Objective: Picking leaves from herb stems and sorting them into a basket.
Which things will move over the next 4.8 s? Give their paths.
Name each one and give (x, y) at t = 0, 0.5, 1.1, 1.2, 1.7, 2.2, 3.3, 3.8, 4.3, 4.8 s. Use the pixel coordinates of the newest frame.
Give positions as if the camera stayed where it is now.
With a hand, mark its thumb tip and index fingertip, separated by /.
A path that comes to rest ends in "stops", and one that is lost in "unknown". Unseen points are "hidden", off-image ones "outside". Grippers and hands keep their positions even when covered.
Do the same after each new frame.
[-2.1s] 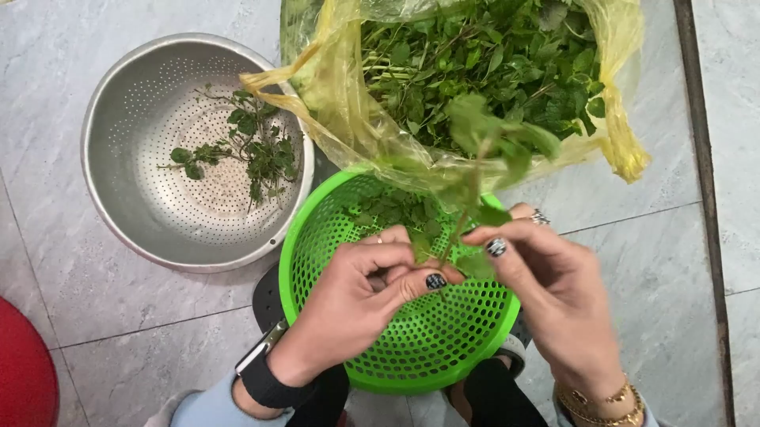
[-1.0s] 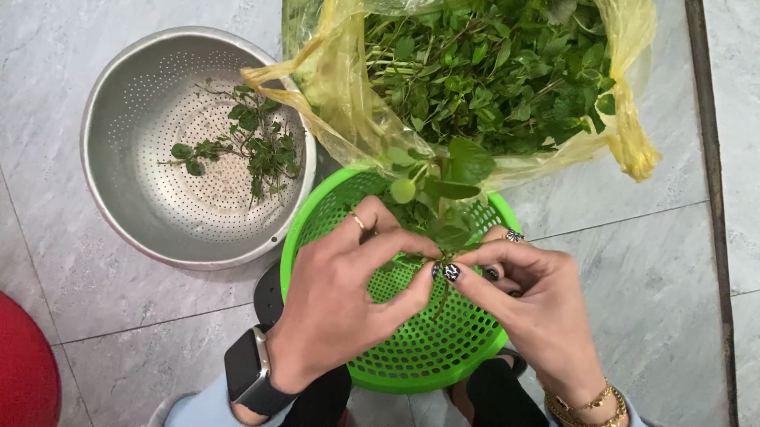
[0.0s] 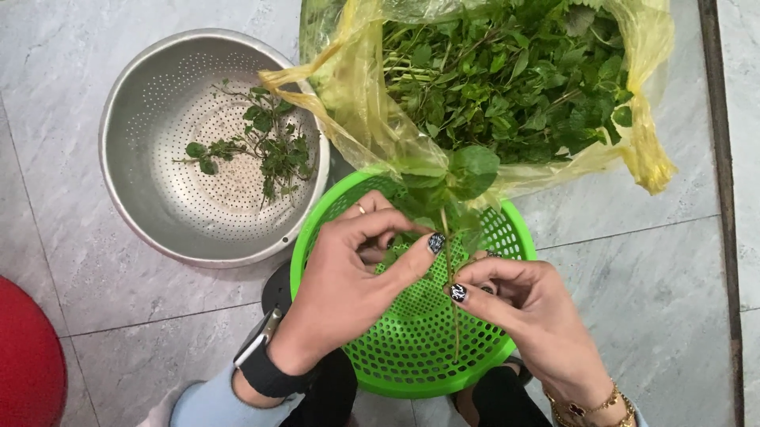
large leafy herb sprig: (448, 243) (466, 250) (472, 252) (473, 248) (455, 248) (455, 252) (467, 258) (468, 256) (456, 254) (453, 259)
left hand: (430, 250)/(427, 247) (441, 270)/(437, 273) (431, 255)/(418, 263) (433, 267)/(426, 265) (440, 278)/(441, 256) (430, 263)/(430, 245) (449, 283)/(450, 272) (438, 287)/(448, 263) (434, 270)/(426, 268) (422, 255)/(412, 248)
right hand: (459, 300)/(451, 292) (482, 291)/(478, 261) (470, 293)/(466, 277) (470, 286)/(467, 276) (461, 293)/(462, 281) (459, 296)/(461, 290) (469, 295)/(469, 262) (473, 287)/(474, 254) (465, 292)/(470, 269) (463, 290)/(468, 285)

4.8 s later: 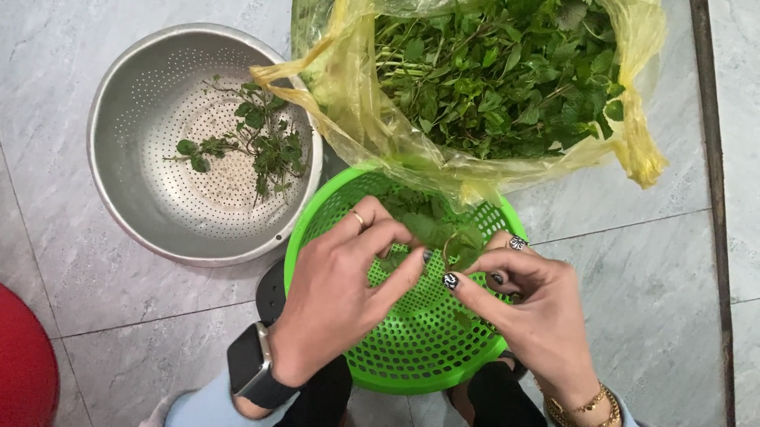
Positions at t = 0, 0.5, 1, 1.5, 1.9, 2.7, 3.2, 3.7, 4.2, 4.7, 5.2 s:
large leafy herb sprig: (448, 259) (450, 268) (443, 273) (440, 269) (466, 240) (460, 258) (457, 261) (451, 270) (455, 265) stops
left hand: (416, 256)/(406, 248) (426, 276)/(436, 248) (414, 265)/(415, 257) (405, 259)/(412, 238) (391, 280)/(420, 256) (429, 283)/(438, 266) (427, 290)/(434, 274) (415, 280)/(410, 269) (416, 266)/(441, 234) (417, 267)/(423, 255) (424, 275)/(429, 263)
right hand: (458, 290)/(463, 285) (453, 293)/(462, 279) (452, 296)/(457, 280) (453, 291)/(454, 278) (481, 267)/(478, 247) (477, 270)/(471, 255) (474, 272)/(469, 258) (467, 287)/(467, 270) stops

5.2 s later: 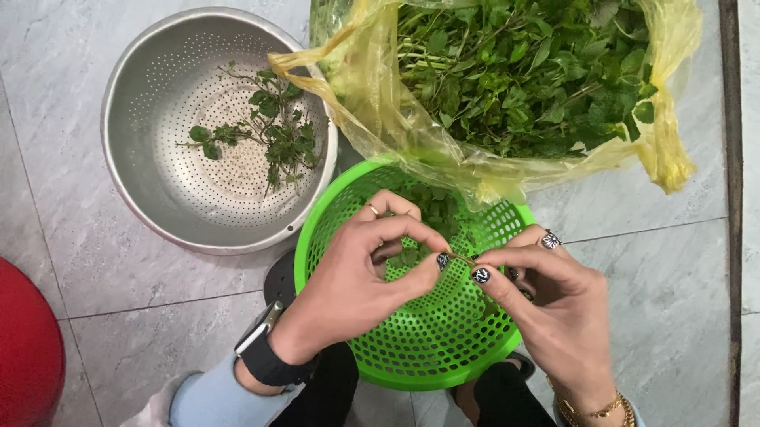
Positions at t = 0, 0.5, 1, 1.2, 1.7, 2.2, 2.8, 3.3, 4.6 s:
large leafy herb sprig: (463, 260) (459, 244) (297, 143) (212, 89) stops
left hand: (435, 271)/(441, 258) (408, 241)/(417, 229) (412, 266)/(415, 254) (405, 257)/(409, 243) (408, 263)/(416, 249) (409, 259)/(418, 249) (410, 263)/(418, 252) (411, 264)/(418, 252) (452, 265)/(462, 260)
right hand: (481, 280)/(479, 263) (477, 270)/(475, 254) (379, 175)/(374, 57) (502, 133)/(503, 120) (489, 133)/(491, 117) (537, 144)/(535, 135) (504, 103)/(520, 93) (519, 80)/(521, 70) (490, 271)/(478, 243)

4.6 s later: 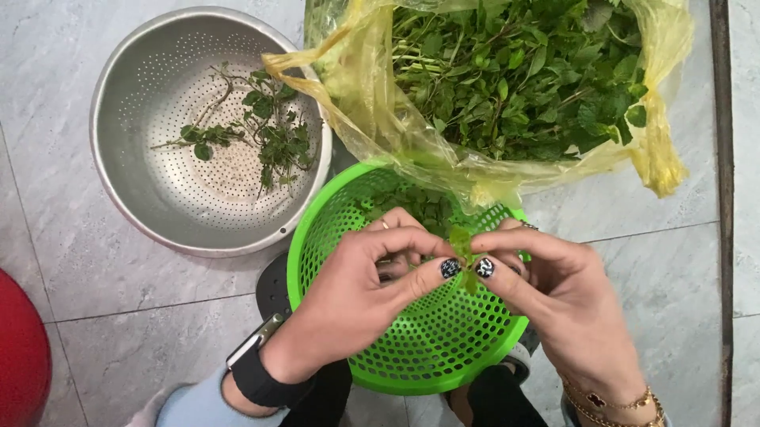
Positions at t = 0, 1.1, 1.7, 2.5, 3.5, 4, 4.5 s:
small green herb sprig: (464, 255) (461, 260) (474, 245) (469, 233) hidden hidden hidden
left hand: (445, 273)/(455, 267) (434, 283)/(437, 262) (420, 260)/(425, 244) (428, 269)/(434, 254) (359, 154)/(349, 149) (429, 109)/(415, 108) (421, 73)/(413, 67)
right hand: (482, 277)/(471, 250) (469, 287)/(472, 276) (483, 273)/(479, 256) (476, 257)/(471, 248) (489, 159)/(487, 145) (478, 216)/(468, 189) (481, 224)/(470, 200)

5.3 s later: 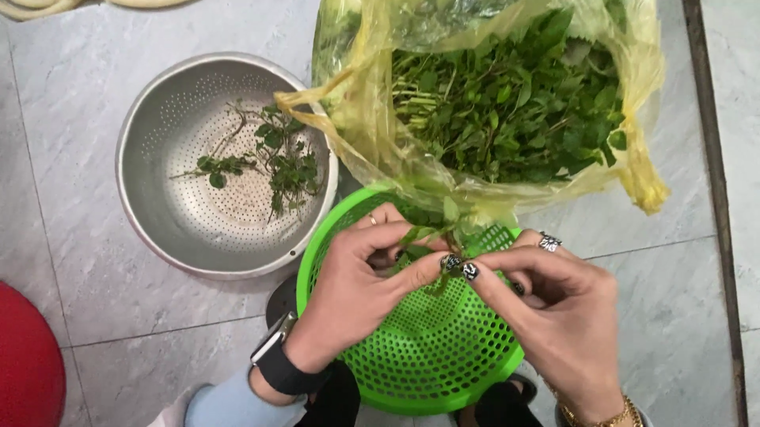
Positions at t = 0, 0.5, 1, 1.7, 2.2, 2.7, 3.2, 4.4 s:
thin dark-stemmed herb sprig: (449, 243) (452, 260) (451, 267) (454, 264) (465, 265) (458, 277) stops
left hand: (445, 266)/(424, 265) (405, 261)/(407, 238) (410, 265)/(411, 254) (409, 264)/(408, 251) (403, 286)/(415, 261) (419, 279)/(421, 262) (417, 268)/(424, 260) (413, 274)/(421, 265)
right hand: (474, 281)/(473, 271) (476, 294)/(479, 289) (477, 297)/(481, 288) (485, 291)/(488, 282) (492, 287)/(501, 271) (484, 302)/(486, 285) (475, 303)/(475, 296) (484, 301)/(483, 293)

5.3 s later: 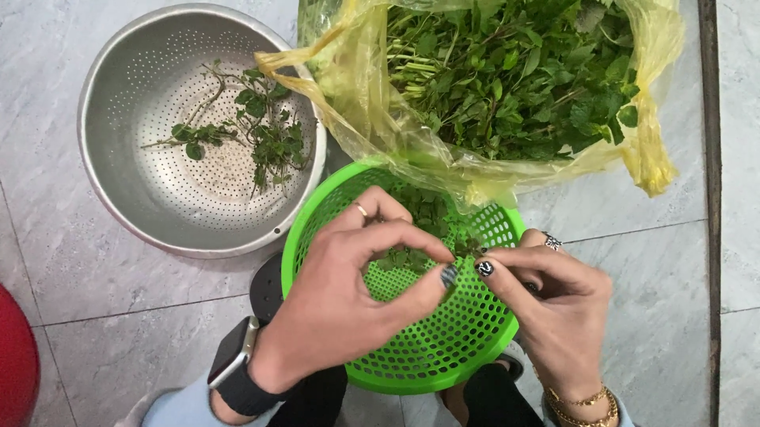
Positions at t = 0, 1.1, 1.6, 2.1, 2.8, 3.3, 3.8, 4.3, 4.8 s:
thin dark-stemmed herb sprig: (471, 250) (482, 234) (491, 233) (478, 237) (471, 232) (472, 234) (480, 234) (460, 247) (460, 247)
left hand: (436, 283)/(439, 267) (413, 255)/(422, 245) (398, 238)/(423, 241) (411, 247)/(434, 245) (430, 268)/(445, 259) (424, 264)/(437, 255) (421, 269)/(425, 250) (429, 262)/(435, 245) (410, 257)/(409, 244)
right hand: (482, 272)/(484, 258) (493, 266)/(484, 263) (503, 263)/(495, 264) (482, 268)/(474, 256) (473, 265)/(453, 255) (475, 267)/(454, 254) (479, 266)/(460, 257) (459, 287)/(454, 277) (461, 288)/(452, 274)

